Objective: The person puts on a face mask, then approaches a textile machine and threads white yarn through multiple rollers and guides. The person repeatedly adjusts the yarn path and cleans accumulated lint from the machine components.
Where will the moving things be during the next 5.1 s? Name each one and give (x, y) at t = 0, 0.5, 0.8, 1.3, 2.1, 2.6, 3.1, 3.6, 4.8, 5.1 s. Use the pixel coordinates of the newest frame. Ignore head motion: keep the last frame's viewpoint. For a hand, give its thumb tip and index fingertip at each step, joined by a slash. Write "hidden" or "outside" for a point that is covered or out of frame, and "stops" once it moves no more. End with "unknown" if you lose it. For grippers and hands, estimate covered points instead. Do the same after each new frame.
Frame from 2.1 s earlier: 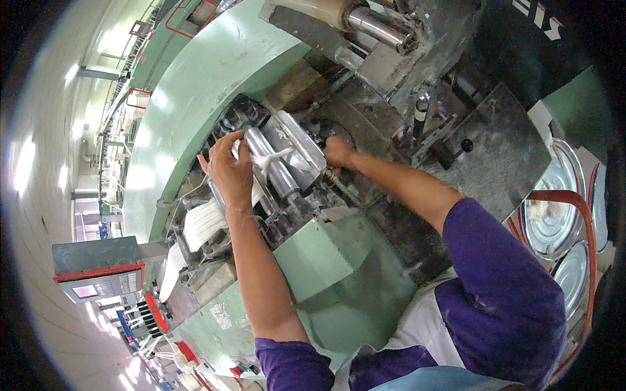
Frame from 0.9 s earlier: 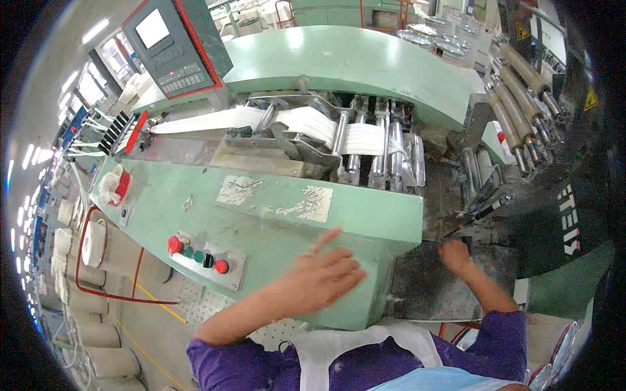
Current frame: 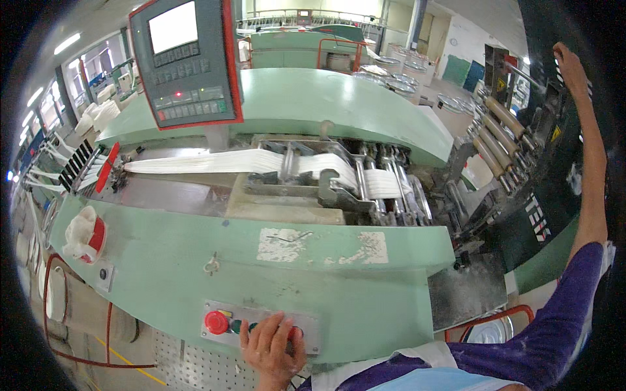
metal pressure arm with tan rollers: (501, 137) (461, 149) (380, 153) (385, 178) stops
left hand: (294, 332)/(288, 324) (291, 330)/(285, 323) (292, 331)/(285, 324) (288, 333)/(277, 321) (255, 341)/(237, 331) (229, 326)/(210, 327) (226, 330)/(208, 337) (209, 336)/(190, 336) (216, 334)/(204, 328) (219, 333)/(210, 321)
right hand: (556, 51)/(556, 43) (408, 59)/(401, 55) (292, 190)/(294, 186) (413, 177)/(396, 153) (457, 271)/(456, 264) (418, 275)/(417, 263) (416, 317)/(410, 317) (409, 267)/(403, 261) (383, 233)/(379, 241) (433, 286)/(428, 296)

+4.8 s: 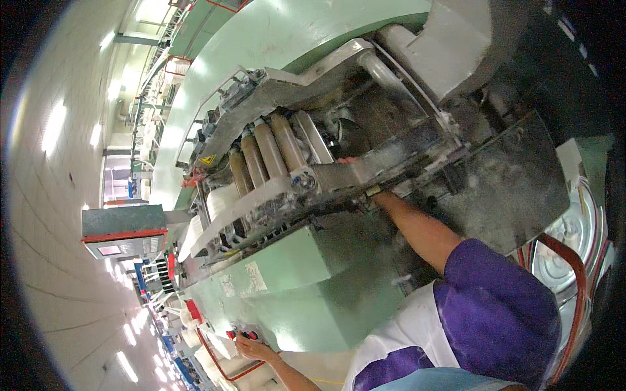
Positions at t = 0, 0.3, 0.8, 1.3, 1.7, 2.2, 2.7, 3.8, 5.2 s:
white tuft of cotton sliver: hidden (383, 258) (549, 275) (549, 275) (549, 275) hidden hidden hidden hidden
right hand: (339, 174)/(346, 178) (397, 246)/(404, 251) (570, 261)/(572, 257) (408, 274)/(406, 258) (388, 227)/(380, 224) (506, 170)/(499, 158) (477, 158)/(469, 153) (390, 112)/(379, 105) (370, 117)/(370, 112)

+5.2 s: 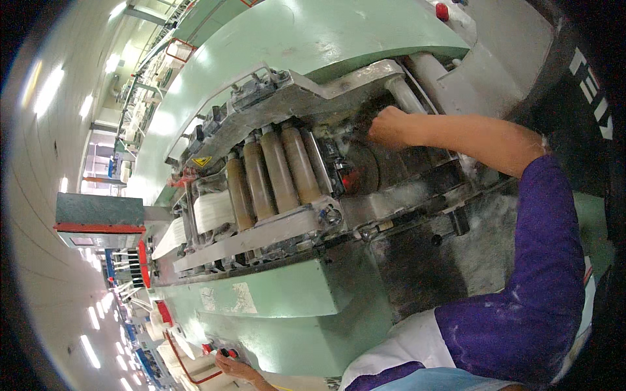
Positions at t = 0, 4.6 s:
right hand: (384, 143)/(384, 138) (367, 193)/(367, 180)

